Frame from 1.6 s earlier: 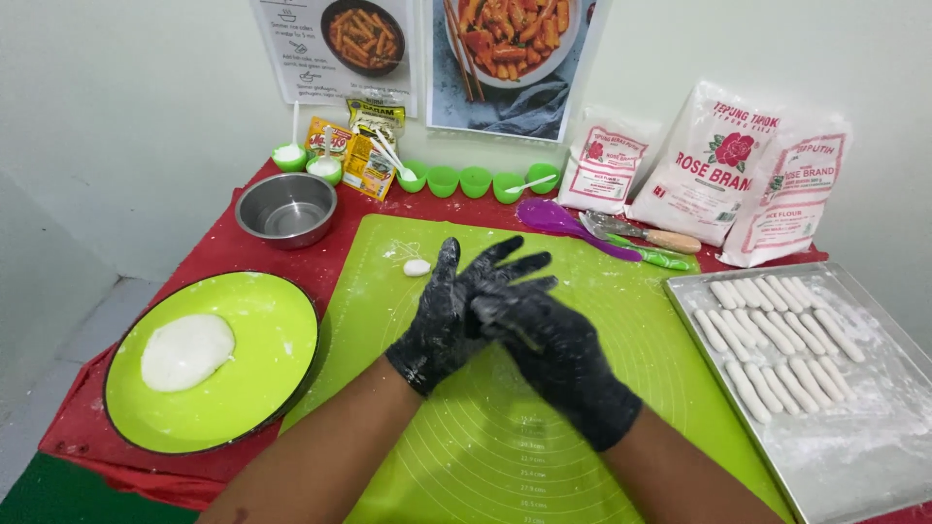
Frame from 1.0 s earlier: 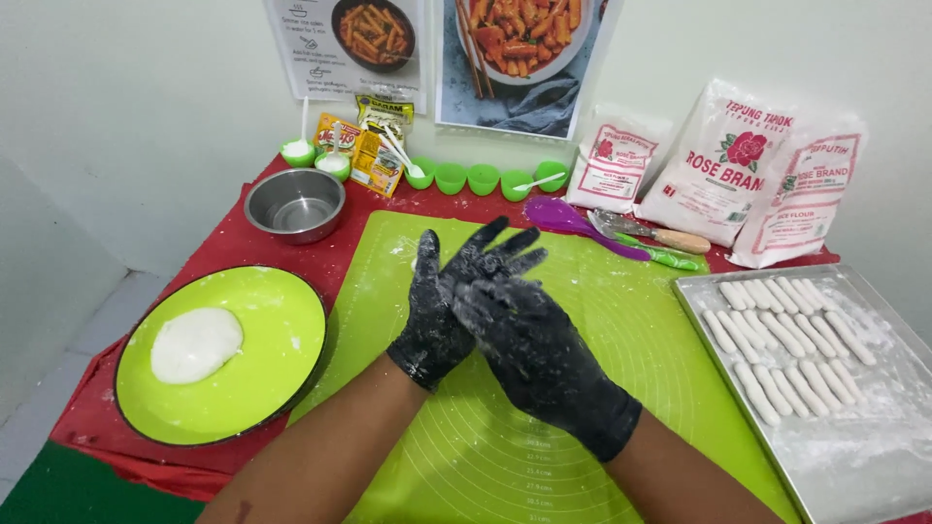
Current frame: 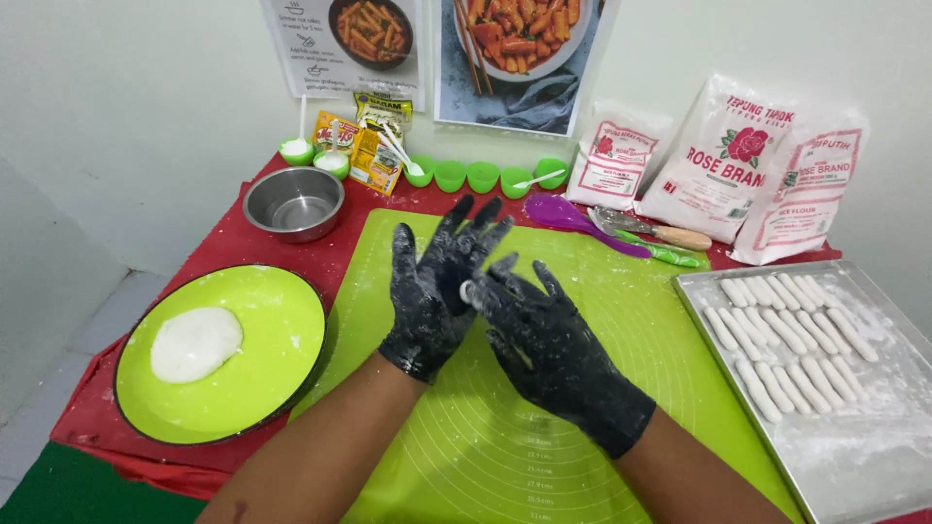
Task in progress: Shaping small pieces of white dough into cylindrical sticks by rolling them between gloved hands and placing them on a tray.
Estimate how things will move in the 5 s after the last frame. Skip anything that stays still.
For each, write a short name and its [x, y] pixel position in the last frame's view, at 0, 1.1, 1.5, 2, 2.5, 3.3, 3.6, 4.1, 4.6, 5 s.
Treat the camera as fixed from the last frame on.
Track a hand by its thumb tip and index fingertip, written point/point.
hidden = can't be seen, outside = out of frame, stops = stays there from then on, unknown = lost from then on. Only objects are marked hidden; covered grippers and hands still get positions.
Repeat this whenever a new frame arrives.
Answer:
small white dough piece: [467, 291] [471, 296] [472, 297] [469, 296] [490, 321] [465, 304] [477, 297] [507, 308] [545, 289] [553, 297]
left hand: [401, 225]/[470, 196] [408, 228]/[470, 195] [401, 226]/[466, 194] [402, 227]/[460, 200] [436, 234]/[490, 214] [412, 234]/[478, 208] [424, 232]/[480, 207] [488, 245]/[538, 232] [549, 300]/[547, 255] [550, 294]/[557, 265]
right hand: [496, 332]/[470, 293] [498, 340]/[460, 317] [481, 342]/[476, 283] [475, 341]/[471, 282] [473, 336]/[479, 308] [475, 329]/[460, 306] [482, 321]/[479, 289] [491, 322]/[505, 288] [524, 303]/[536, 255] [531, 316]/[541, 273]

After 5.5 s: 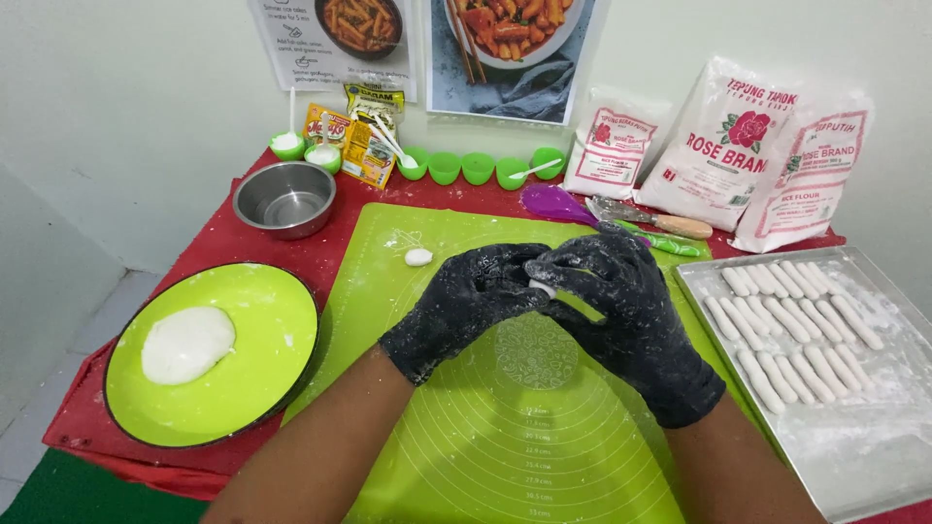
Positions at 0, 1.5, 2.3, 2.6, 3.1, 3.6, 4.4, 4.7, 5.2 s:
small white dough piece: [542, 288] [544, 299] [536, 305] [536, 300] [533, 303] [534, 314] [534, 311] [534, 306] [539, 300]
left hand: [539, 297]/[539, 246] [537, 311]/[542, 246] [540, 312]/[548, 242] [534, 309]/[545, 249] [549, 309]/[549, 228] [542, 331]/[552, 255] [534, 325]/[541, 250] [540, 315]/[546, 239] [533, 314]/[535, 242]
right hand: [532, 296]/[536, 269] [531, 309]/[528, 277] [527, 314]/[519, 283] [528, 307]/[522, 280] [515, 322]/[510, 265] [520, 331]/[514, 290] [526, 317]/[513, 287] [514, 325]/[510, 276] [531, 312]/[527, 277]

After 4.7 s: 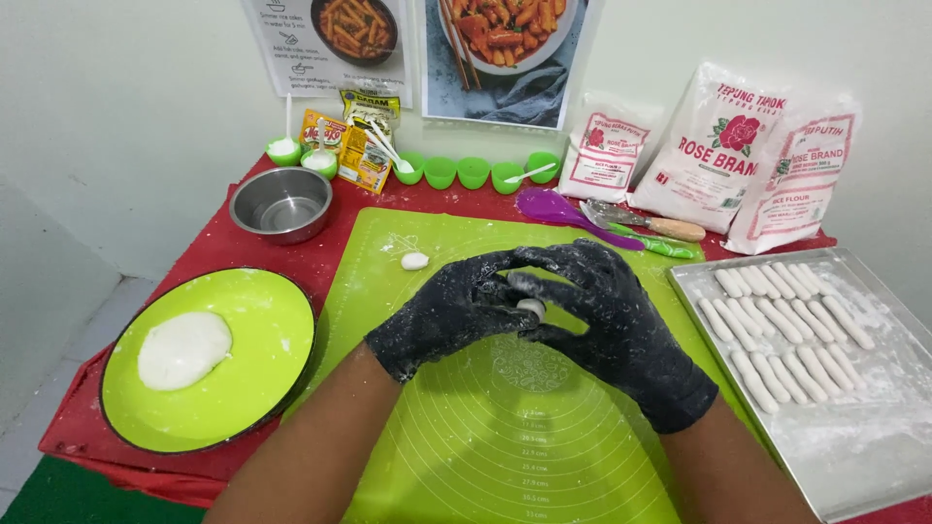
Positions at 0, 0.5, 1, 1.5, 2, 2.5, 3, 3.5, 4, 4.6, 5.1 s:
small white dough piece: [530, 309] [535, 303] [530, 307] [526, 306] [536, 308] [547, 320] [538, 335] [550, 315] [539, 319] [555, 343] [540, 324]
left hand: [536, 317]/[541, 242] [529, 317]/[530, 245] [536, 324]/[542, 246] [525, 317]/[530, 247] [528, 321]/[533, 251] [502, 282]/[498, 241] [498, 307]/[507, 279] [502, 320]/[510, 288] [502, 333]/[506, 288] [504, 335]/[514, 290] [506, 339]/[511, 274]
right hand: [511, 327]/[506, 279] [527, 314]/[522, 280] [518, 317]/[510, 281] [519, 319]/[506, 283] [524, 315]/[519, 283] [535, 334]/[540, 311] [559, 333]/[540, 305] [550, 336]/[546, 300] [543, 356]/[530, 299] [554, 418]/[560, 335] [521, 380]/[532, 298]

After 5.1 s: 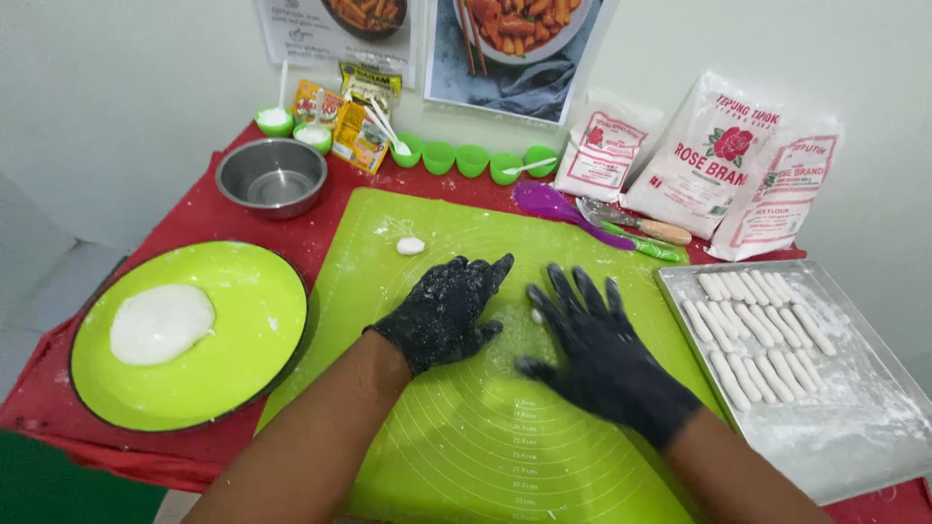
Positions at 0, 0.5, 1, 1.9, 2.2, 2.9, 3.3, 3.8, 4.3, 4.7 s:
small white dough piece: [537, 316] [564, 355] [534, 306] [548, 333] [553, 343] [565, 366] [562, 356] [559, 345] [550, 330] [539, 301]
right hand: [515, 369]/[530, 290] [553, 459]/[561, 355] [503, 322]/[519, 261] [518, 345]/[533, 275] [504, 296]/[520, 240] [549, 469]/[563, 364] [494, 299]/[516, 240] [543, 448]/[553, 345] [531, 385]/[553, 300] [509, 316]/[529, 249]

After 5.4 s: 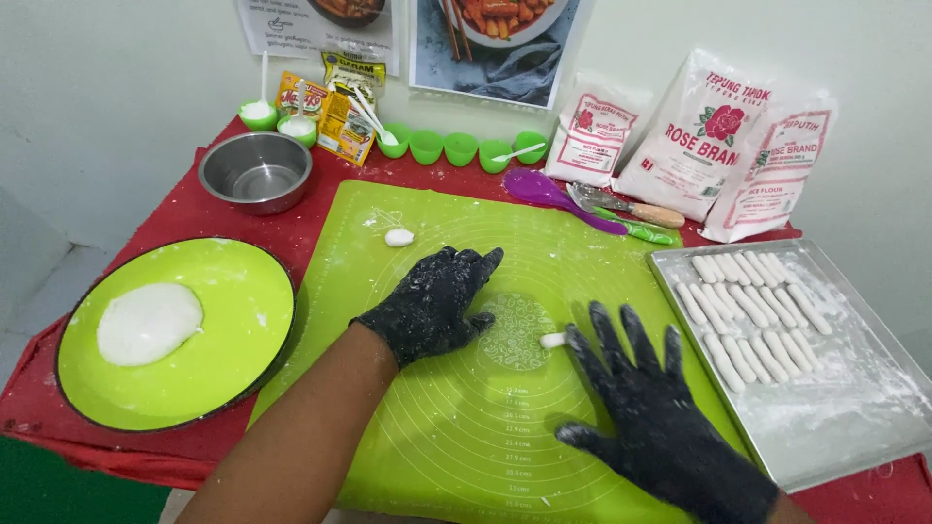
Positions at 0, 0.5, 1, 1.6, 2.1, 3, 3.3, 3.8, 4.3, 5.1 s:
small white dough piece: [556, 339] [537, 296] [564, 346] hidden hidden [544, 295] [552, 318] [544, 304] [546, 304] [545, 295]
left hand: [490, 319]/[500, 258] [491, 319]/[500, 257] [491, 318]/[498, 253] [463, 304]/[498, 246] [486, 305]/[496, 254] [493, 323]/[501, 278] stops
right hand: [557, 437]/[570, 335] [504, 312]/[527, 239] [558, 460]/[572, 350] [476, 300]/[519, 228] [510, 391]/[532, 298] [513, 333]/[535, 245] [543, 420]/[555, 318] [520, 354]/[543, 267] [537, 372]/[554, 279] [521, 316]/[541, 243]

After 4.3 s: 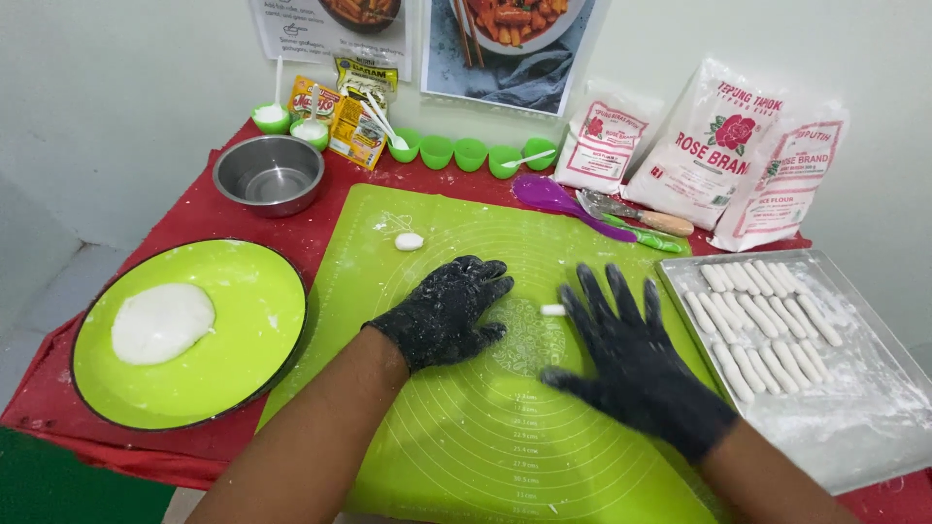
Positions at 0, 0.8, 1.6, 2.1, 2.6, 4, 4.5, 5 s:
small white dough piece: [556, 310] [555, 302] [573, 343] [556, 318] [556, 327] [874, 270] [829, 278] [809, 272]
left hand: [501, 330]/[510, 281] [502, 331]/[512, 281] [503, 329]/[511, 282] [501, 329]/[509, 287] [502, 329]/[509, 288] [512, 330]/[530, 284] stops
right hand: [547, 378]/[565, 286] [531, 322]/[551, 249] [591, 457]/[601, 347] [553, 316]/[541, 271] [555, 330]/[547, 314] [880, 262]/[868, 250] [823, 270]/[822, 261] [826, 266]/[808, 258]

